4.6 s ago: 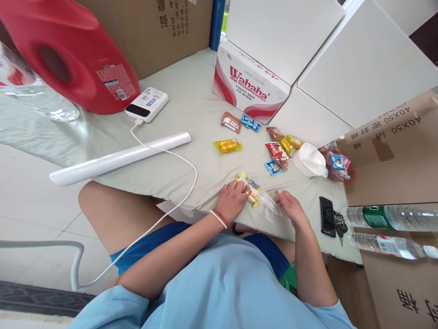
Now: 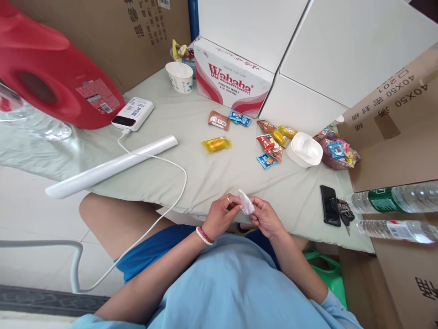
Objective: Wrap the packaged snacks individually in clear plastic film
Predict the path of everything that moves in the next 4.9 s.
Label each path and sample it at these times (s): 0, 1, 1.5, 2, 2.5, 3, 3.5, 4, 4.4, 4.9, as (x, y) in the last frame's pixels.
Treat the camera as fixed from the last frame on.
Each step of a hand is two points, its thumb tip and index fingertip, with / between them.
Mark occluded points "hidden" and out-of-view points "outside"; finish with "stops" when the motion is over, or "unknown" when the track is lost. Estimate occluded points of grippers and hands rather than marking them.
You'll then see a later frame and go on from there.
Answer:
reddish bowl of wrapped snacks: (337, 152) (335, 142) (332, 137) (326, 125) stops
clear plastic film sheet: (246, 203) (227, 195) (226, 195) (224, 189) (220, 194) (220, 195) (229, 196) (238, 202) (242, 202) (234, 202)
left hand: (242, 206)/(242, 208) (222, 196)/(224, 195) (222, 197)/(225, 195) (223, 191)/(224, 195) (220, 198)/(215, 196) (217, 199)/(211, 196) (201, 190)/(196, 189) (230, 198)/(232, 185) (230, 203)/(238, 205) (215, 193)/(215, 198)
right hand: (245, 205)/(248, 208) (331, 153)/(334, 153) unknown

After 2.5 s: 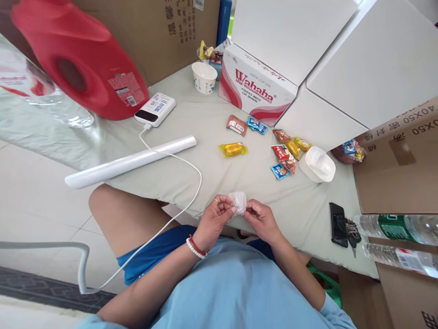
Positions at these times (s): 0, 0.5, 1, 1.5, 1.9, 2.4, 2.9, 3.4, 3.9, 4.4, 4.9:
clear plastic film sheet: (237, 202) (237, 202) (246, 204) (254, 212) (258, 212) (249, 211) (258, 221) (256, 209) (254, 204) (252, 201) (247, 191)
left hand: (238, 207)/(231, 204) (235, 207)/(227, 203) (220, 196)/(213, 194) (246, 207)/(248, 193) (248, 213)/(255, 216) (233, 201)/(231, 205) unknown
right hand: (241, 211)/(238, 212) (238, 211)/(239, 212) (264, 209)/(263, 210) (264, 216)/(265, 218) (276, 203)/(261, 206) (269, 206)/(268, 206) (280, 216)/(278, 217) (266, 204)/(264, 205) (287, 207)/(283, 207) (290, 202)/(279, 208) (267, 204)/(265, 208)

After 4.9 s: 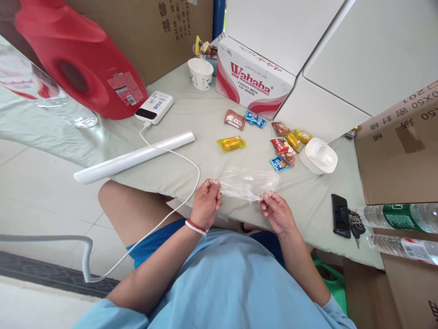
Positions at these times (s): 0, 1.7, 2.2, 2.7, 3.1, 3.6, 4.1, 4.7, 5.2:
clear plastic film sheet: (245, 184) (281, 181) (277, 185) (280, 187) (280, 187) (280, 187) (280, 187) (279, 190) (279, 193)
white paper cup with teal print: (201, 73) (201, 73) (203, 75) (270, 150) (271, 186) (267, 175) (291, 177) (322, 183) (343, 207)
crumpled wad of white plastic film: (201, 67) (201, 67) (203, 68) (271, 149) (308, 150) (341, 152) (315, 151) (318, 153) (318, 153)
left hand: (223, 180)/(220, 190) (202, 106)/(204, 109) (203, 85)/(204, 82) (257, 159)/(258, 166) (255, 187)/(259, 196) (253, 172)/(257, 177) (273, 173)/(277, 180) (293, 193)/(311, 186) (270, 205)/(276, 201)
right hand: (264, 195)/(263, 199) (290, 187)/(291, 188) (287, 188)/(288, 189) (303, 186)/(308, 179) (260, 189)/(257, 185) (341, 153)/(343, 150) (320, 150)/(328, 151) (335, 209)/(333, 203) (351, 199)/(355, 202)

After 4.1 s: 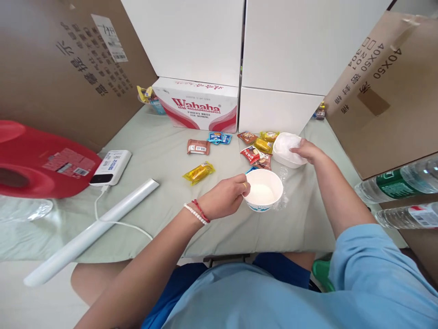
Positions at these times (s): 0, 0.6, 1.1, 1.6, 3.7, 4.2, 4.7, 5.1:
clear plastic film sheet: (282, 194) (272, 200) (266, 204) (261, 204) (257, 209) (255, 207) (257, 195) (244, 208)
white paper cup with teal print: (262, 190) (288, 190) (334, 197) (324, 106) stops
clear round plastic tub: (155, 102) (155, 102) (155, 102) (155, 102) (211, 129) (217, 120) (306, 204) (345, 143)
yellow wrapped cake snack: hidden hidden hidden hidden hidden (227, 133) (223, 141) (223, 141)
left hand: (238, 194)/(244, 201) (259, 214)/(272, 201) (258, 222)/(264, 215) (256, 224)/(260, 205) (193, 132)/(190, 130) (214, 136)/(214, 133) (269, 203)/(269, 204) (242, 226)/(248, 214)
right hand: (291, 144)/(300, 142) (309, 216)/(302, 212) (337, 186)/(342, 187) (313, 160)/(311, 155) (271, 219)/(265, 211) (269, 217)/(261, 207) (315, 227)/(304, 225) (340, 158)/(332, 155)

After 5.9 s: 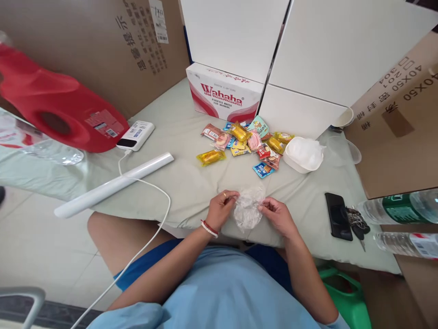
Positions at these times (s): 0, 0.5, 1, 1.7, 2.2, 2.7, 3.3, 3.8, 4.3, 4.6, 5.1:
clear plastic film sheet: (248, 207) (241, 211) (237, 208) (237, 201) (240, 205) (232, 213) (243, 215) (236, 220) (223, 209) (236, 223) (226, 215)
clear round plastic tub: (346, 152) (340, 151) (340, 165) stops
left hand: (238, 197)/(240, 196) (223, 205)/(223, 207) (220, 203)/(216, 210) (201, 217)/(202, 215) (191, 229)/(204, 235) (223, 203)/(218, 205) (213, 190)/(210, 191) (209, 201)/(213, 194) (207, 190)/(212, 188) (227, 195)/(231, 197) (221, 222)/(221, 213)
right hand: (258, 207)/(258, 206) (336, 160)/(345, 153) (335, 177)/(336, 173) (290, 198)/(292, 199) (300, 204)/(299, 201) (247, 190)/(246, 189) (300, 221)/(295, 223) (252, 191)/(251, 192) (249, 203)/(244, 198) (221, 256)/(211, 250) (263, 202)/(257, 200)

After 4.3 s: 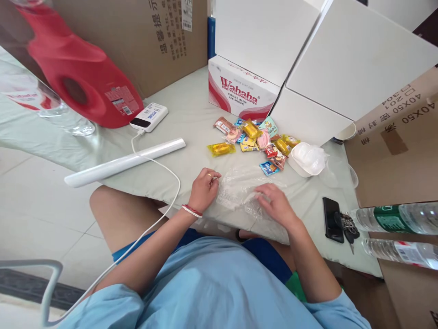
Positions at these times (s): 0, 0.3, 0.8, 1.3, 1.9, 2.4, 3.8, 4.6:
clear plastic film sheet: (240, 194) (251, 207) (244, 198) (239, 190) stops
yellow wrapped cake snack: (250, 130) (250, 130) (250, 130) (248, 130) (251, 181) (243, 196) stops
small blue snack packet: (269, 167) (269, 167) (269, 167) (269, 167) (269, 167) (265, 168) (276, 175) (276, 175)
pink snack packet: (264, 140) (264, 140) (264, 140) (264, 140) (264, 140) (264, 140) (263, 140) (274, 174)
left hand: (217, 178)/(221, 178) (235, 186)/(238, 189) (226, 212)/(226, 203) (222, 215)/(234, 199) (219, 216)/(232, 187) (224, 204)/(229, 184) (228, 206)/(232, 186) (228, 208)/(233, 185)
right hand: (256, 195)/(251, 190) (224, 242)/(214, 236) (269, 195)/(263, 194) (248, 138)/(248, 127) (251, 190)/(248, 174) (261, 172)/(263, 163) (267, 143)/(269, 145) (283, 172)/(285, 175)

